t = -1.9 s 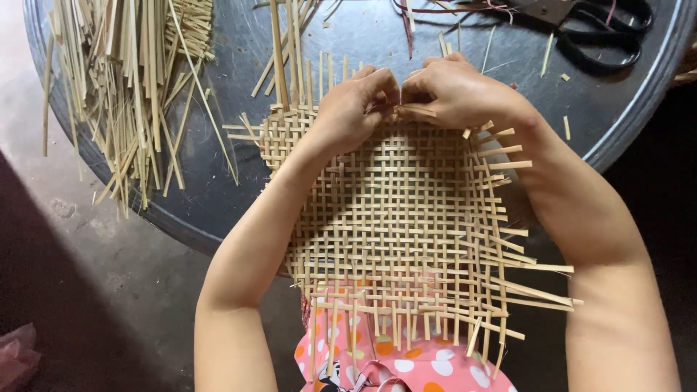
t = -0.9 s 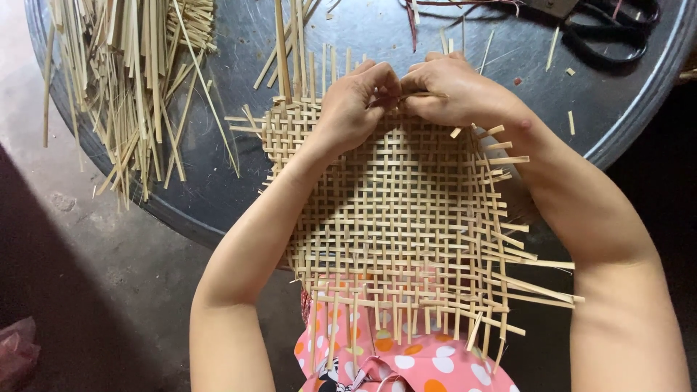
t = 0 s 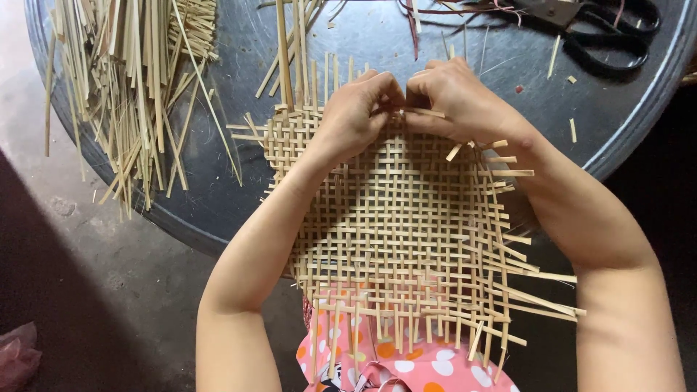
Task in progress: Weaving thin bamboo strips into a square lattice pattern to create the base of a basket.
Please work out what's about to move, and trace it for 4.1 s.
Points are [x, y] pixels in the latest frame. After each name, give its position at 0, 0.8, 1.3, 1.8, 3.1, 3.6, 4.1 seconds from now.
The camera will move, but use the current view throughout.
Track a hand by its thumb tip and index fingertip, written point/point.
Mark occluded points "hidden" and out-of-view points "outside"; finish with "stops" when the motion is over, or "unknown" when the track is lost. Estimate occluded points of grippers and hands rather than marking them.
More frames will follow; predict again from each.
left hand: [390, 110]/[397, 106] [401, 116]/[399, 108] [408, 113]/[398, 102] [401, 115]/[400, 106] [406, 115]/[398, 114] [399, 116]/[417, 101] [406, 114]/[412, 105]
right hand: [402, 117]/[430, 114] [399, 119]/[422, 116] [412, 115]/[413, 118] [431, 104]/[415, 111] [419, 95]/[410, 99] [447, 106]/[434, 93] [442, 104]/[429, 92]

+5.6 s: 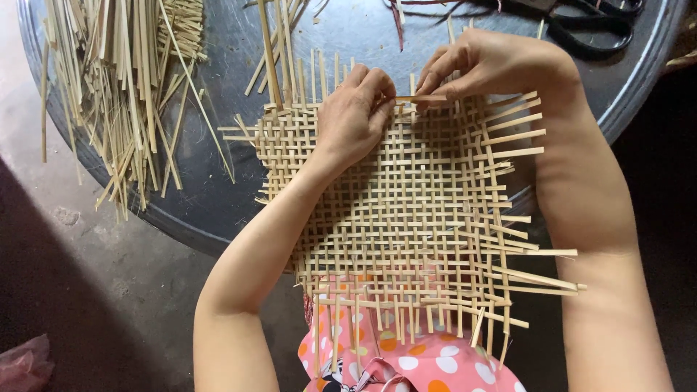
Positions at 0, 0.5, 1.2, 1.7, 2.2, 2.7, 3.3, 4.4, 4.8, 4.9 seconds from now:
thin bamboo strip: [399, 98] [400, 96] [404, 99] [412, 97] [416, 96] [397, 97] stops
left hand: [393, 99]/[389, 95] [393, 99]/[390, 97] [399, 100]/[391, 98] [405, 104]/[410, 88] [407, 101]/[408, 96] [367, 86]/[387, 73] [383, 111]/[381, 106] [374, 107]/[387, 101] [361, 116]/[364, 95] [367, 133]/[369, 97]
right hand: [431, 103]/[419, 107] [442, 111]/[414, 109] [422, 83]/[417, 74] [426, 87]/[421, 87] [436, 76]/[418, 73] [426, 78]/[411, 77] [417, 93]/[400, 80] [421, 88]/[399, 76] [422, 94]/[414, 94] [420, 96]/[414, 97]

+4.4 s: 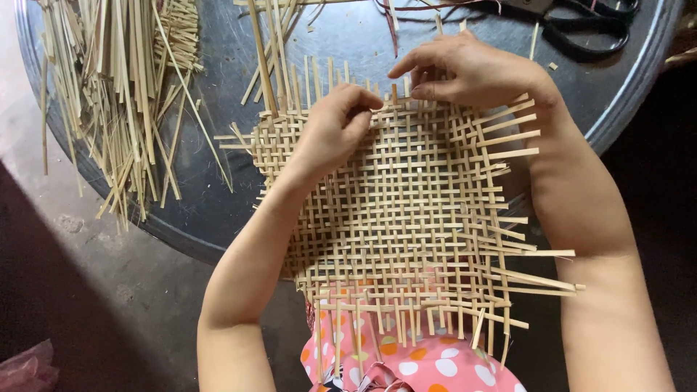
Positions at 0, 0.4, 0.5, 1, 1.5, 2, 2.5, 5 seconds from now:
thin bamboo strip: [391, 101] [386, 103] [387, 103] [385, 107] [384, 105] [378, 107] [376, 108] hidden
left hand: [368, 114]/[380, 108] [355, 123]/[357, 102] [362, 139]/[362, 104] [368, 145]/[364, 111] [365, 142]/[364, 108] [367, 143]/[359, 117] [368, 142]/[357, 118] unknown
right hand: [413, 94]/[391, 83] [414, 100]/[407, 100] [412, 102]/[407, 103] [411, 105]/[411, 111] [407, 104]/[404, 104] [407, 113]/[385, 113] [402, 113]/[381, 116] unknown

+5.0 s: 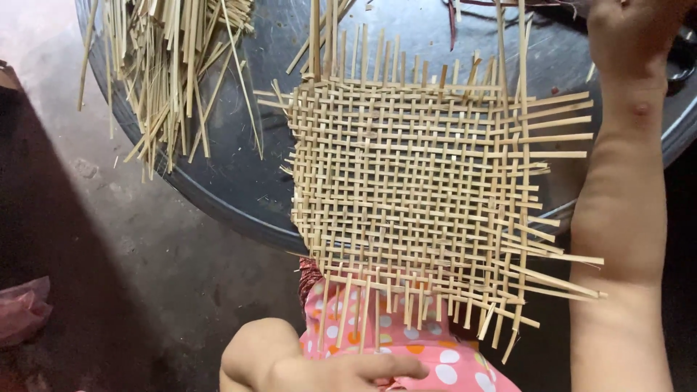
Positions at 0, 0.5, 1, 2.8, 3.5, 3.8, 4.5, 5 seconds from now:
woven bamboo lattice: [406, 188] [406, 188] [406, 188] [421, 184] [427, 175] [426, 165] [421, 160] [421, 161]

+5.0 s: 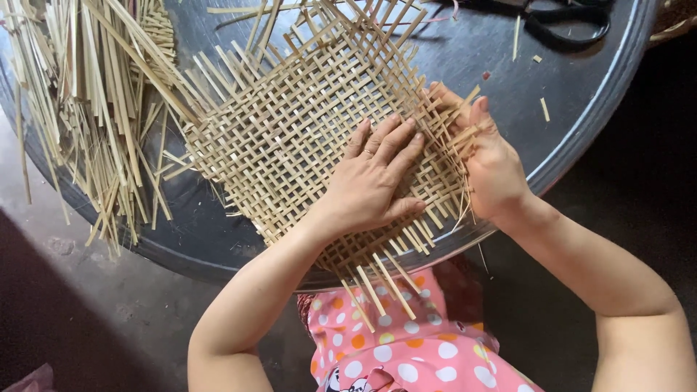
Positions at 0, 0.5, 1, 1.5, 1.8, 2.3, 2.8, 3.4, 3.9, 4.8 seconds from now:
left hand: [428, 205]/[423, 136] [429, 206]/[424, 136] [429, 205]/[424, 134] [427, 206]/[421, 136] [427, 206]/[422, 139] [427, 207]/[423, 137] [428, 208]/[424, 137] [429, 209]/[421, 150] [424, 205]/[419, 147] [426, 206]/[421, 154]
right hand: [483, 101]/[428, 87] [470, 101]/[427, 85] [439, 130]/[426, 93] [444, 132]/[418, 101] [497, 95]/[438, 99] [493, 105]/[430, 94] [444, 135]/[418, 100] [407, 161]/[407, 103] [396, 169]/[399, 111] [422, 156]/[406, 107]

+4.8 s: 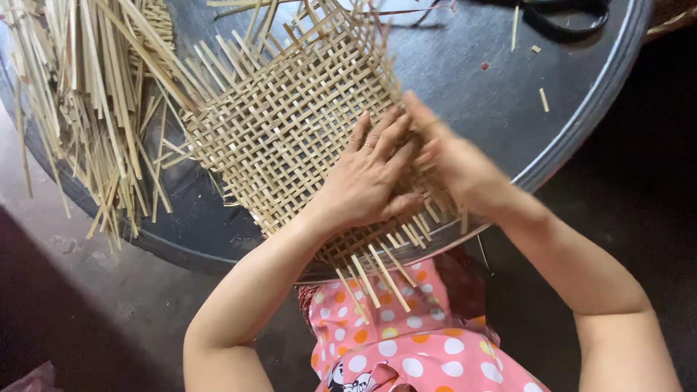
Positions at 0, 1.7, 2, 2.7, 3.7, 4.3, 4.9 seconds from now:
woven bamboo lattice: [326, 135] [317, 169] [315, 161] [312, 153] [304, 149] [314, 155] [310, 154]
long pale bamboo strip: hidden hidden hidden hidden hidden [181, 114] [206, 74]
left hand: [422, 200]/[418, 147] [183, 186]/[129, 171] [98, 119]/[95, 102] [141, 91]/[143, 88] [143, 103]/[139, 100] [166, 117]/[157, 112] [162, 124]/[166, 123]
right hand: [418, 151]/[404, 100] [433, 61]/[418, 54] [404, 6]/outside [260, 147]/[210, 127] outside [218, 107]/[184, 118] [197, 89]/[181, 94]

